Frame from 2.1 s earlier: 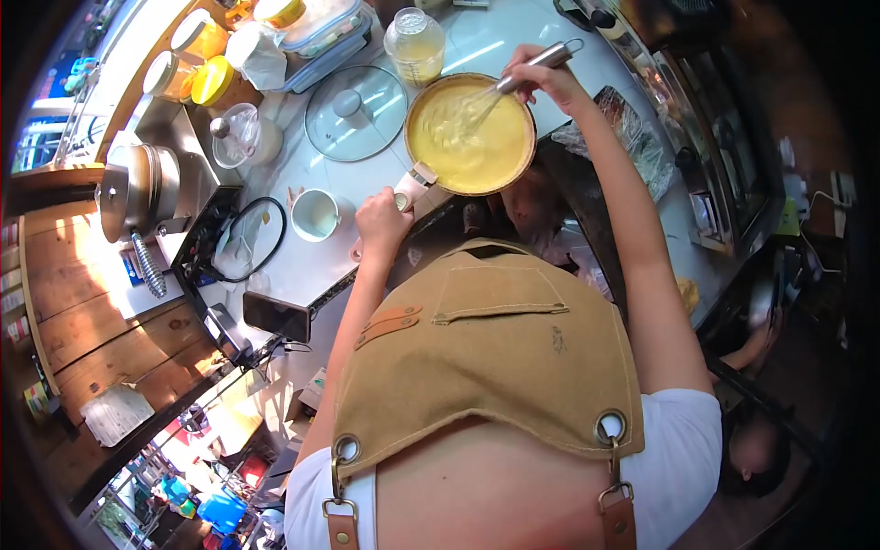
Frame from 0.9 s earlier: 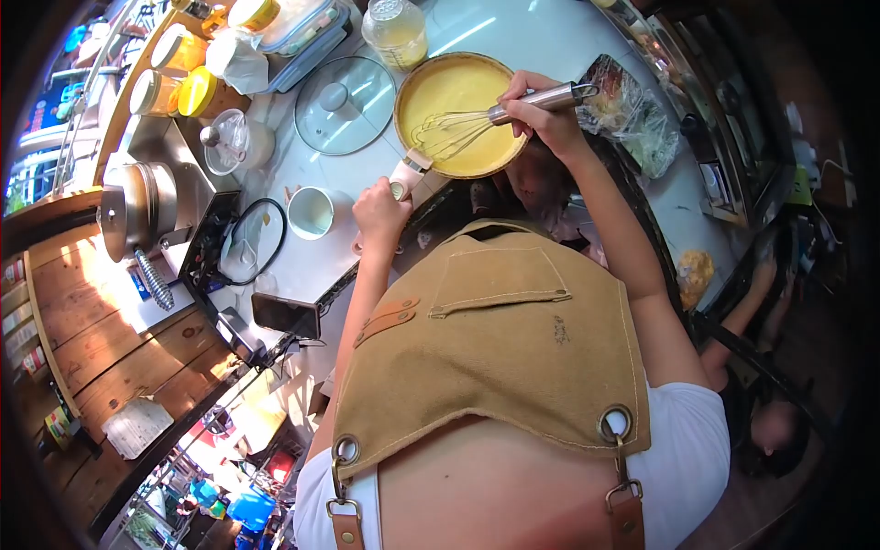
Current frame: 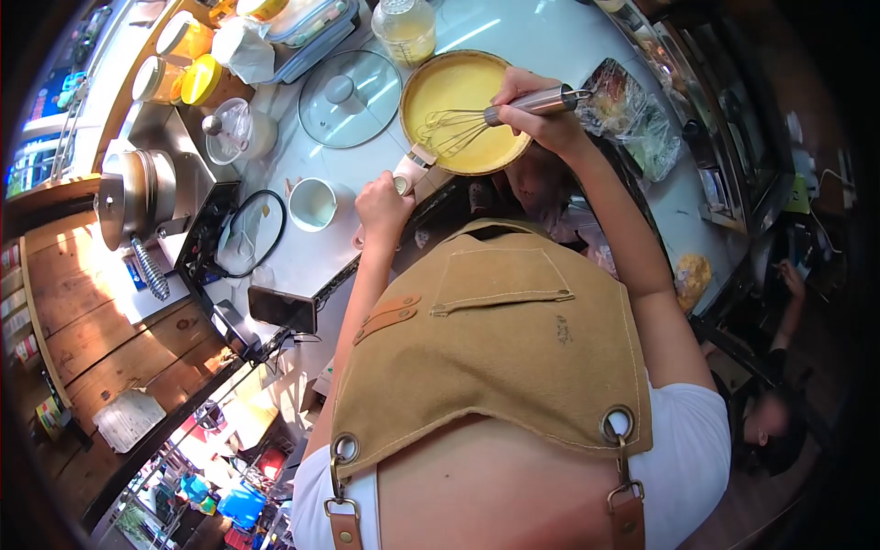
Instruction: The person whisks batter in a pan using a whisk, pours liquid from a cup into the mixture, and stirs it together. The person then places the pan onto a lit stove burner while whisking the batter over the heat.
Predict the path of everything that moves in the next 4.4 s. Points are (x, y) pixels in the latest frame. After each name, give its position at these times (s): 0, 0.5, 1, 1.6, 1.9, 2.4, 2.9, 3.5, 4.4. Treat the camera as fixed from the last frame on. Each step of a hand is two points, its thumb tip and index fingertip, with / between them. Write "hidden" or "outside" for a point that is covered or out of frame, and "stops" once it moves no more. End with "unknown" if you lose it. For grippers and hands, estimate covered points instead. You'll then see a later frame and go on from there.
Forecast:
metal balloon whisk: (494, 115) (486, 119) (484, 120) (481, 113) (482, 112) (510, 77) (528, 67) (522, 88) (528, 70)
right hand: (502, 108)/(504, 107) (497, 119)/(497, 113) (491, 117)/(494, 111) (491, 114)/(493, 109) (487, 114)/(492, 106) (518, 66)/(522, 71) (531, 53)/(532, 59) (534, 71)/(536, 73) (537, 47)/(540, 52)

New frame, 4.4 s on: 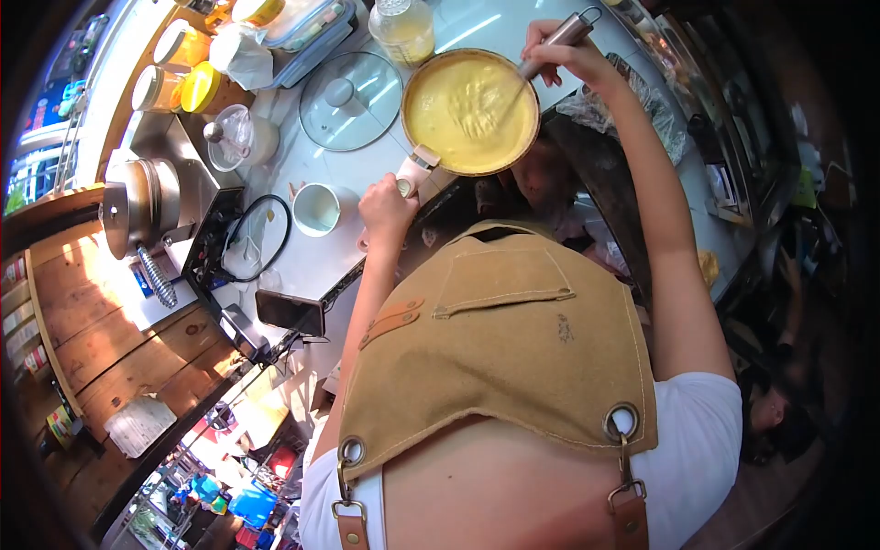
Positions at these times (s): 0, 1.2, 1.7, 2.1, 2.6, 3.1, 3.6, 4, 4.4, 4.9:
metal balloon whisk: (528, 69) (527, 67) (504, 75) (510, 58) (502, 74) (492, 75) (494, 62) (490, 77) (496, 58) (528, 91)
right hand: (537, 44)/(540, 50) (530, 47)/(534, 55) (511, 49)/(516, 57) (513, 41)/(522, 48) (514, 61)/(509, 62) (502, 64)/(492, 64) (503, 51)/(499, 52) (499, 67)/(497, 66) (502, 49)/(502, 49) (537, 71)/(538, 74)

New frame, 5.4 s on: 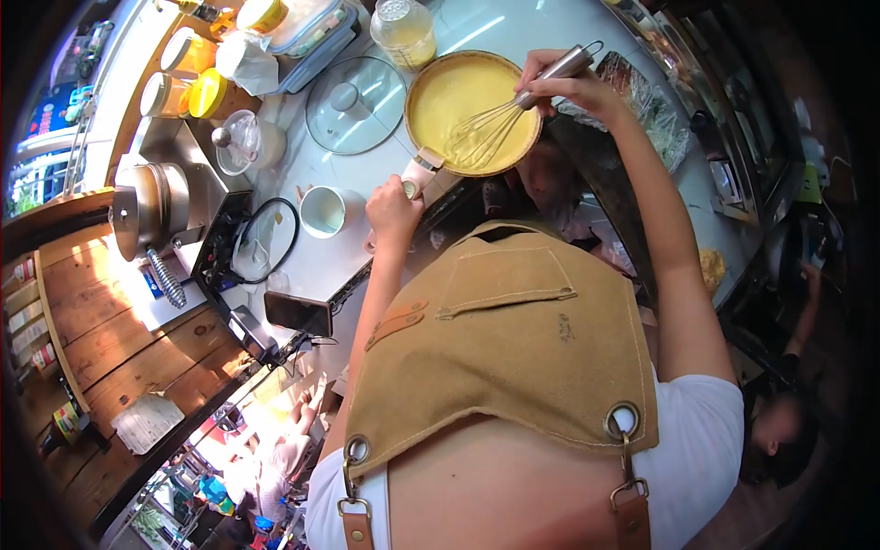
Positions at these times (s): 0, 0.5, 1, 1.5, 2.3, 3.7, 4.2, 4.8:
metal balloon whisk: (524, 100) (535, 94) (554, 67) (552, 61) (514, 66) (527, 144) (495, 160) (484, 165)
right hand: (534, 83)/(534, 85) (550, 79)/(551, 83) (566, 61)/(564, 66) (556, 44)/(557, 50) (517, 45)/(522, 49) (540, 150)/(542, 149) (514, 175)/(517, 180) (502, 168)/(505, 166)

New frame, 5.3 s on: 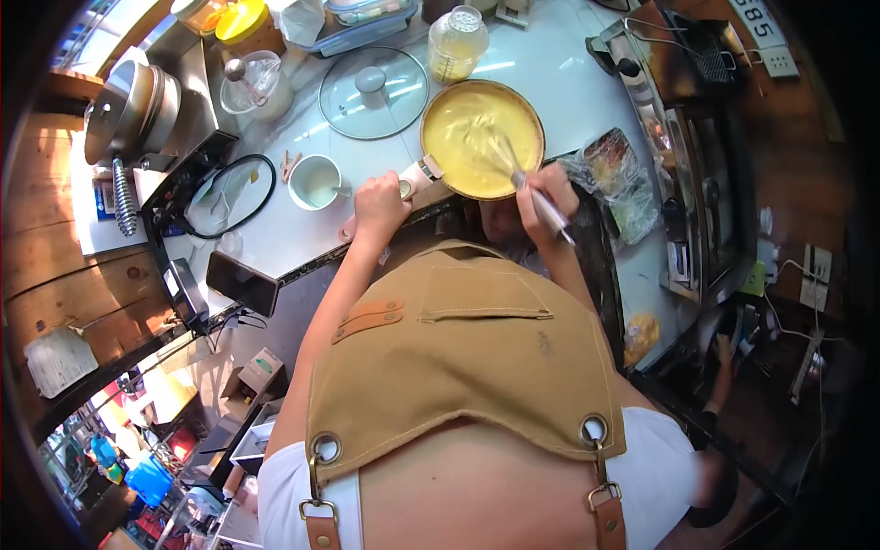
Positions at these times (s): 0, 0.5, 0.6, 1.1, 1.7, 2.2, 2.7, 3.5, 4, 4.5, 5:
metal balloon whisk: (518, 179) (503, 164) (538, 160) (537, 210) (539, 183) (526, 192) (531, 177) (555, 183) (555, 186) (554, 182) (554, 179)
right hand: (521, 185)/(525, 187) (512, 181)/(520, 179) (532, 175)/(538, 174) (535, 206)/(540, 210) (531, 193)/(539, 195) (534, 196)/(542, 198) (533, 195)/(540, 194) (570, 189)/(568, 186) (570, 188)/(564, 189) (563, 184)/(565, 187) (565, 182)/(565, 184)

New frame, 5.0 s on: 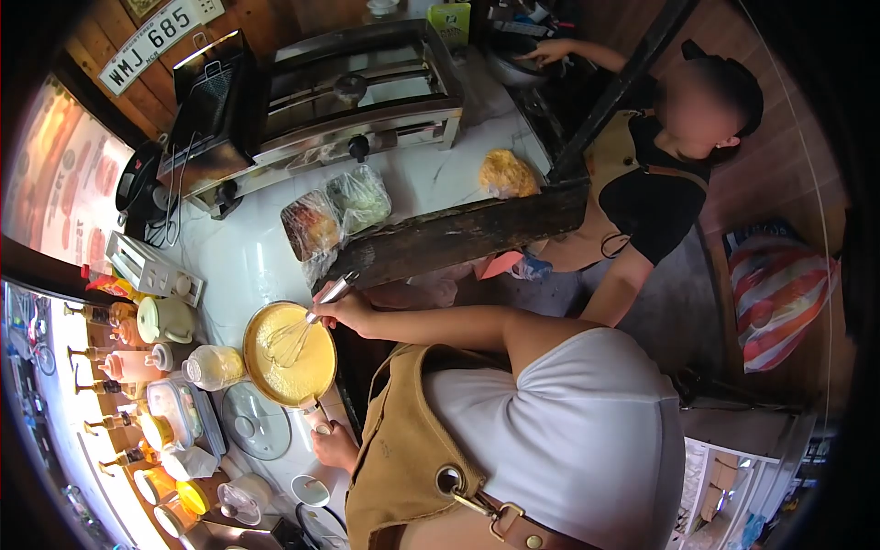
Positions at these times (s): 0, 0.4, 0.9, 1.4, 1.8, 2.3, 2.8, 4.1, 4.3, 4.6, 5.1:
metal balloon whisk: (311, 316) (308, 323) (291, 315) (259, 322) (253, 326) (246, 308) (264, 312) (254, 312) (262, 302) (269, 301) (268, 310)
left hand: (330, 423)/(321, 432) (330, 423)/(322, 433) (332, 424)/(324, 430) (335, 420)/(327, 425) (337, 418)/(327, 424) (336, 420)/(328, 425) (332, 426)/(326, 430) (327, 423)/(321, 432) (327, 421)/(311, 428) (334, 429)/(326, 441) (329, 470)/(305, 501)
right hand: (312, 307)/(317, 302) (301, 310)/(306, 308) (278, 297)/(279, 291) (237, 327)/(244, 322) (230, 328)/(236, 322) (225, 319)/(232, 313) (235, 298)/(241, 296) (234, 301)/(242, 298) (239, 296)/(243, 294) (249, 296)/(254, 287) (312, 486)/(301, 486)

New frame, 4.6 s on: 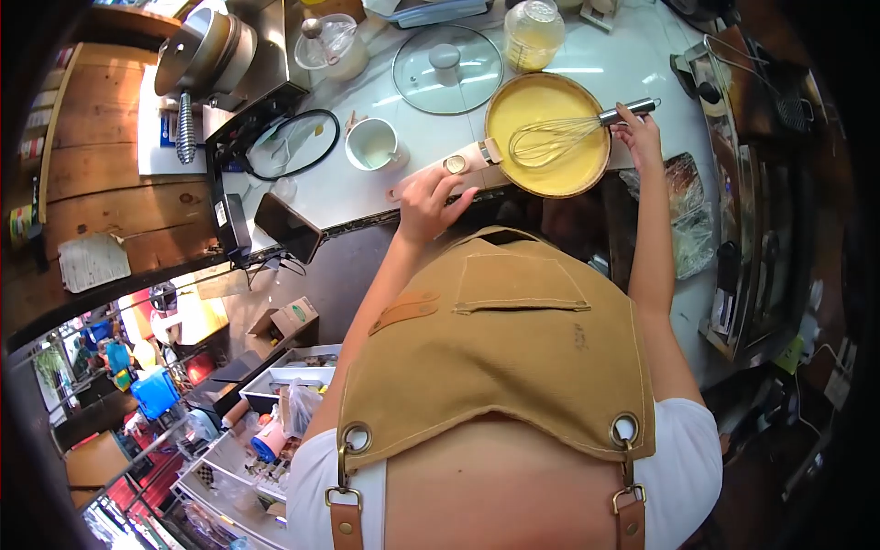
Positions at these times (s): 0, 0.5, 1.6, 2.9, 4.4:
white mug: (374, 144) (373, 146) (485, 99) (527, 96) (534, 84)
metal spoon: (393, 157) (394, 155) (503, 117) (598, 148) (610, 141)
left hand: (468, 189)/(454, 180) (398, 167)/(346, 131) (498, 125)/(465, 87) (501, 98)/(506, 73) (511, 99)/(512, 61)
right hand: (621, 103)/(624, 106) (391, 159)/(386, 142) (519, 128)/(518, 125) (612, 173)/(610, 160) (648, 175)/(637, 169)

